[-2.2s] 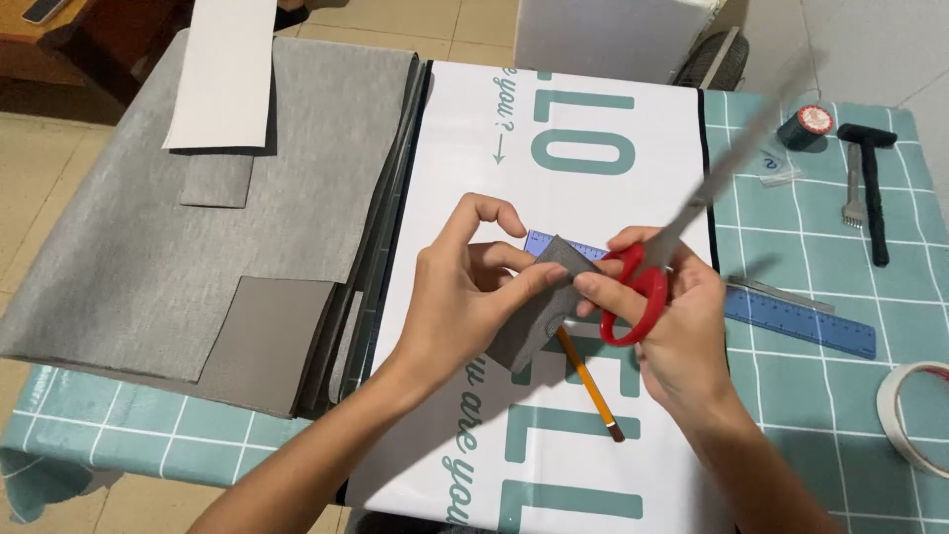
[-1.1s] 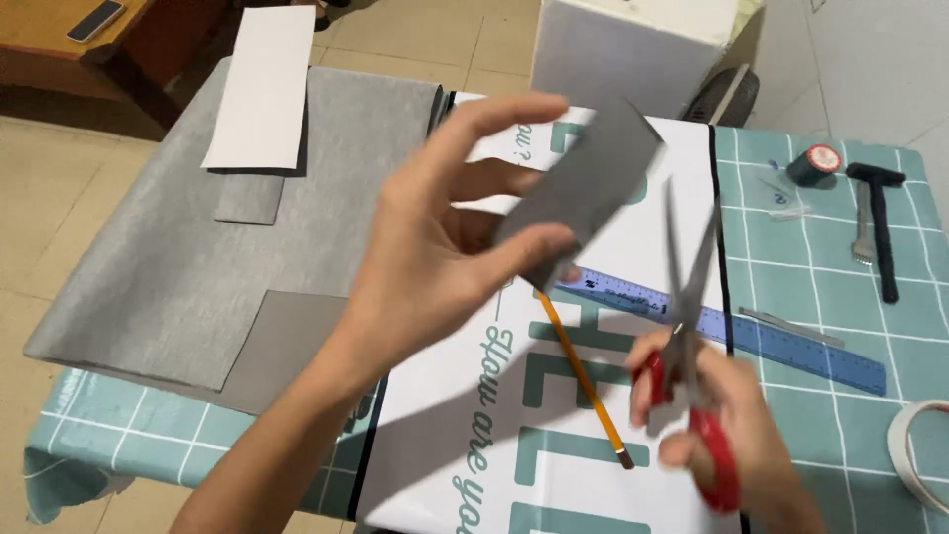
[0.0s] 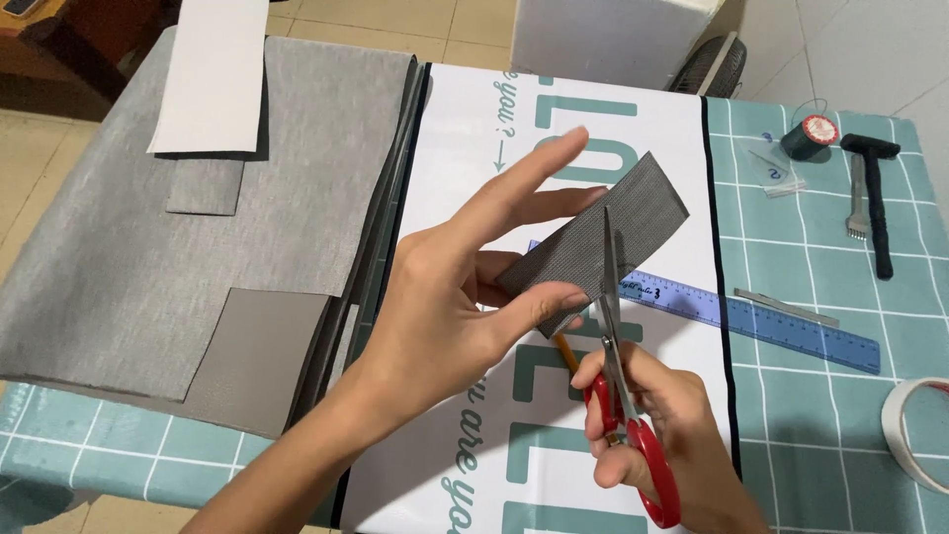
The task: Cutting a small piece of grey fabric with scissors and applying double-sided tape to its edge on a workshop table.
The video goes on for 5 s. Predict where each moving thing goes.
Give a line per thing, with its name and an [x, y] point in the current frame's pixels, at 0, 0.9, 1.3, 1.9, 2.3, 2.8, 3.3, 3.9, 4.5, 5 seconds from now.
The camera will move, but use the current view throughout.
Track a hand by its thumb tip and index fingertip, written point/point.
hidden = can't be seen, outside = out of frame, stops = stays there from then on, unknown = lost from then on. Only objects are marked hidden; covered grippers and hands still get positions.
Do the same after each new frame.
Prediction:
small grey fabric piece with a notch: [596, 242] [597, 243] [594, 245] [589, 253] [594, 253] [594, 252] [594, 255] [602, 258] stops
left hand: [581, 294]/[566, 144] [583, 290]/[558, 128] [582, 289]/[552, 122] [599, 294]/[533, 137] [587, 297]/[554, 212] [588, 284]/[568, 292] [585, 285]/[572, 293] [593, 291]/[578, 296] stops
right hand: [605, 465]/[580, 392] [601, 459]/[580, 388] [602, 455]/[579, 390] [590, 452]/[583, 389] [577, 453]/[582, 392] [579, 460]/[581, 390] [585, 466]/[579, 391] [605, 478]/[578, 389] [600, 484]/[582, 394] [589, 470]/[585, 397]

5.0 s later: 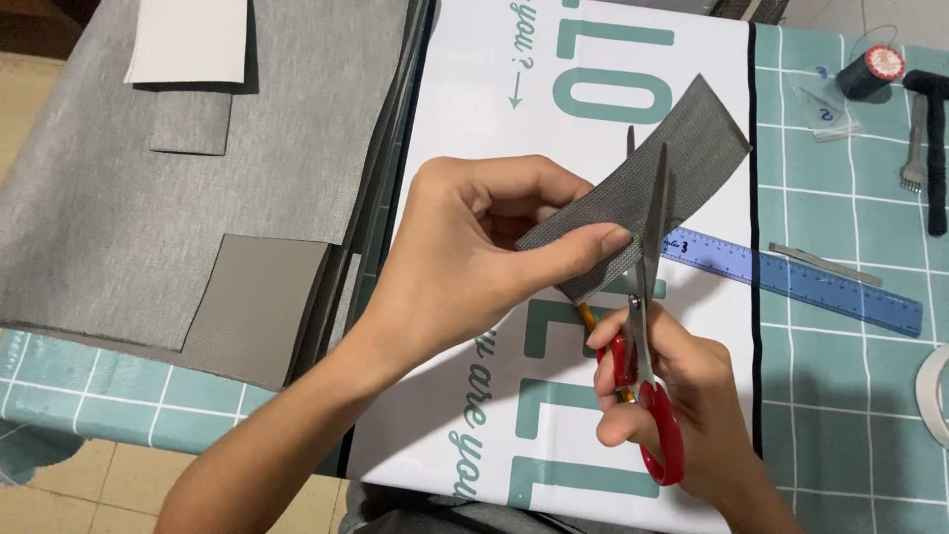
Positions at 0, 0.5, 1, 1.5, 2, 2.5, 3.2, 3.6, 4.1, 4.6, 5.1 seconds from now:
small grey fabric piece with a notch: [639, 194] [649, 213] [647, 210] [651, 215] [645, 215] [646, 216] [642, 225] [641, 219] [637, 234] [634, 242] [629, 243]
left hand: [620, 234]/[602, 241] [634, 251]/[615, 256] [632, 250]/[615, 257] [636, 259]/[630, 256] [636, 259]/[628, 257] [640, 263]/[627, 265] [627, 243]/[619, 247] [627, 240]/[621, 244] [635, 257]/[591, 276] [635, 257]/[564, 287] [630, 261]/[560, 289]
right hand: [602, 427]/[599, 352] [628, 451]/[594, 350] [626, 441]/[597, 349] [649, 453]/[595, 352] [631, 436]/[594, 353] [639, 439]/[595, 353] [626, 451]/[596, 385] [631, 438]/[592, 353] [646, 432]/[594, 390] [634, 421]/[602, 398] [622, 408]/[605, 408]

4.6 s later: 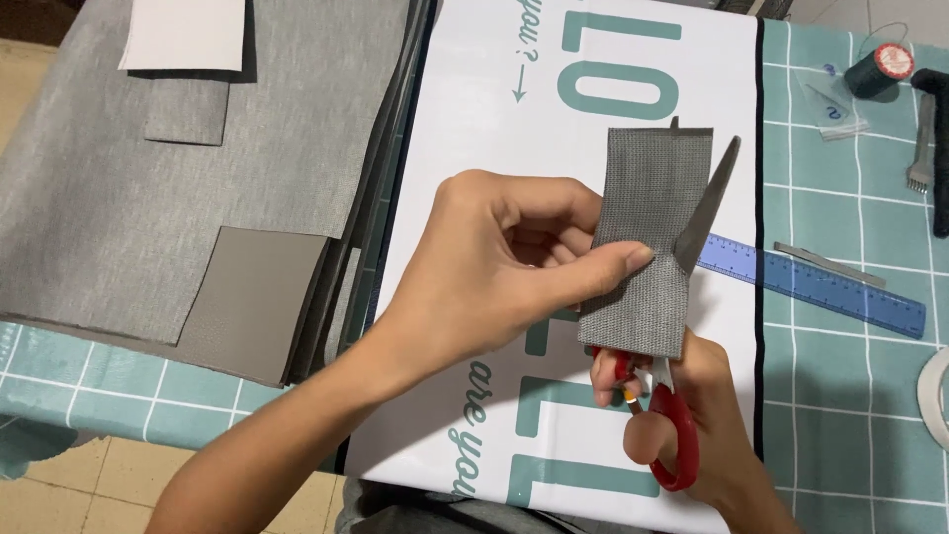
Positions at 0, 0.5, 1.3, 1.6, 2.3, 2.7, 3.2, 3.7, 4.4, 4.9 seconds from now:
small grey fabric piece with a notch: [647, 240] [642, 242] [631, 263] [641, 266] [638, 284] [645, 285] [660, 299] [666, 312] [674, 309] [684, 307]
left hand: [647, 255]/[574, 286] [642, 260]/[569, 288] [636, 250]/[523, 271] [639, 253]/[616, 274] [642, 237]/[587, 297] [644, 242]/[584, 297] [651, 262]/[590, 308] [649, 275]/[529, 297] stops
right hand: [643, 423]/[606, 397] [629, 409]/[609, 407] [653, 429]/[601, 401] [649, 433]/[603, 373] [658, 451]/[607, 404] [651, 439]/[601, 380] [634, 374]/[594, 355] [637, 367]/[614, 388] [645, 419]/[610, 404] [633, 420]/[607, 406]

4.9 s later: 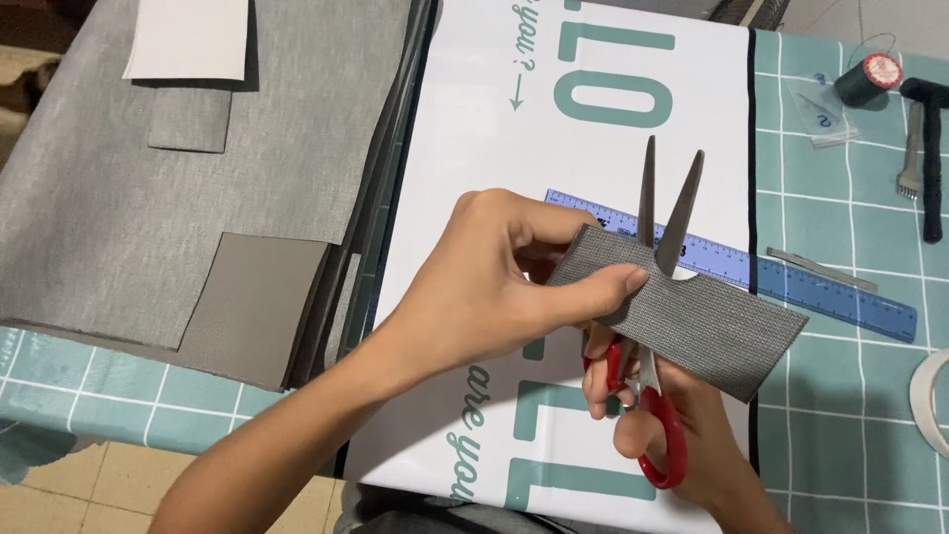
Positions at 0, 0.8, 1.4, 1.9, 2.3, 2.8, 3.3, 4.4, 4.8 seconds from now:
small grey fabric piece with a notch: [676, 310] [673, 298] [646, 231] [636, 276] [650, 276] [619, 247] [669, 251] [635, 219] [632, 224]
red-handled scissors: [649, 311] [654, 294] [886, 214] [926, 232] outside [891, 200] [941, 237] [634, 360] [632, 356]
left hand: [643, 278]/[527, 295] [655, 275]/[601, 319] [625, 249]/[612, 256] [635, 262]/[636, 262] [635, 249]/[636, 267] [630, 242]/[624, 149] [636, 293]/[631, 245] [587, 272]/[669, 142] [589, 275]/[672, 114]
right hand: [629, 421]/[604, 409] [619, 391]/[595, 408] [700, 284]/[753, 226] [716, 297]/[767, 247] [751, 285]/[845, 251] [782, 247]/[768, 231] [731, 251]/[803, 222] [616, 502]/[586, 402] [614, 495]/[585, 400]

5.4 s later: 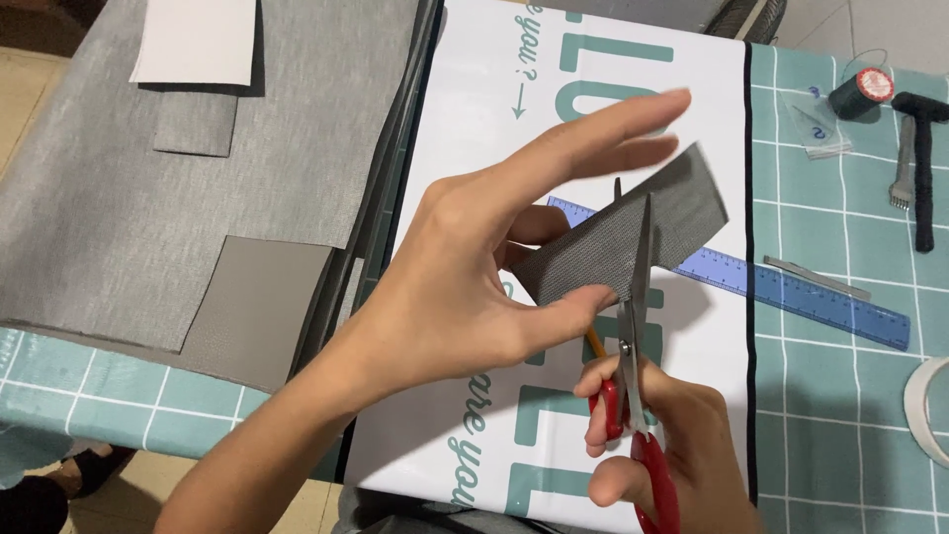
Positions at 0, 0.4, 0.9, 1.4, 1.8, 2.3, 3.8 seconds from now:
small grey fabric piece with a notch: [626, 234] [637, 231] [654, 242] [661, 250] [678, 262] [681, 262] [673, 280]
red-handled scissors: [627, 356] [631, 353] [636, 353] [640, 356] [651, 360] [653, 359] [668, 349]
left hand: [594, 279]/[669, 109] [601, 289]/[632, 68] [631, 267]/[601, 251] [635, 275]/[610, 260] [647, 289]/[622, 272] [648, 291]/[621, 274] [654, 310]/[613, 299]
right hand: [602, 482]/[580, 408] [593, 467]/[581, 402] [618, 495]/[582, 392] [619, 492]/[586, 408] [646, 494]/[574, 426] [640, 501]/[580, 400] [641, 484]/[608, 397]

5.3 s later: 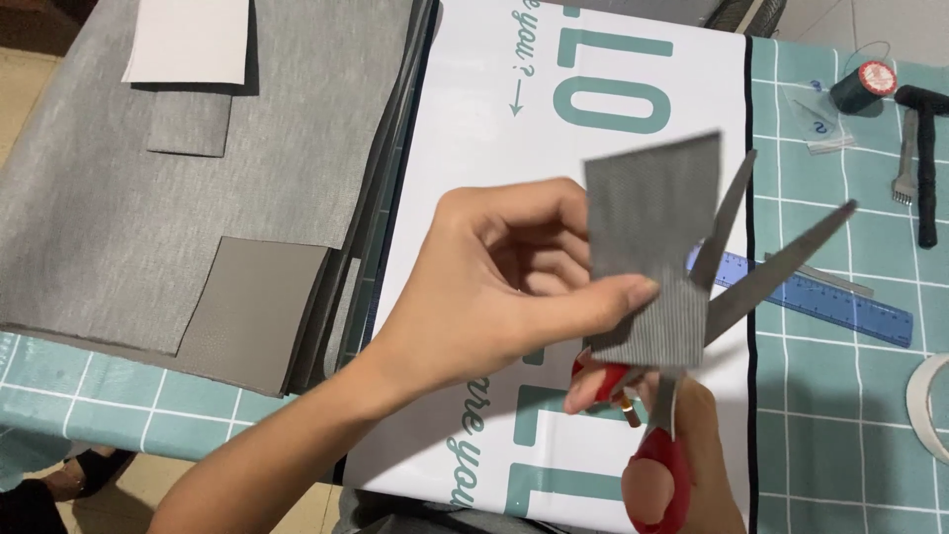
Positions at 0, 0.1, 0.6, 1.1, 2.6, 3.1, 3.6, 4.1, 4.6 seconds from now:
small grey fabric piece with a notch: [649, 249] [639, 201] [571, 213] [592, 245] [581, 148] [597, 182] [611, 185] [624, 178] [633, 172]
red-handled scissors: [679, 349] [704, 341] [738, 165] [731, 139] stops
orange pencil: hidden [592, 335] [592, 335] [592, 335] [663, 227] [658, 166] [658, 166] [658, 166] hidden
small plain grey fabric rectangle: [188, 125] [188, 125] [188, 125] [188, 125] [188, 125] [188, 125] [188, 125] [202, 111] [246, 114]
left hand: [645, 292]/[608, 286] [631, 268]/[586, 254] [567, 230]/[576, 258] [601, 276]/[586, 288] [586, 169]/[577, 146] [602, 204]/[588, 177] [269, 281]/[176, 221] [252, 116]/[171, 118] [261, 137]/[236, 121]
right hand: [649, 449]/[590, 393] [676, 446]/[599, 381] [768, 224]/[786, 152] [764, 161]/[745, 147] [659, 242]/[672, 232] [685, 135]/[643, 139] [645, 207]/[643, 187] [648, 200]/[641, 186] [667, 199]/[672, 170]

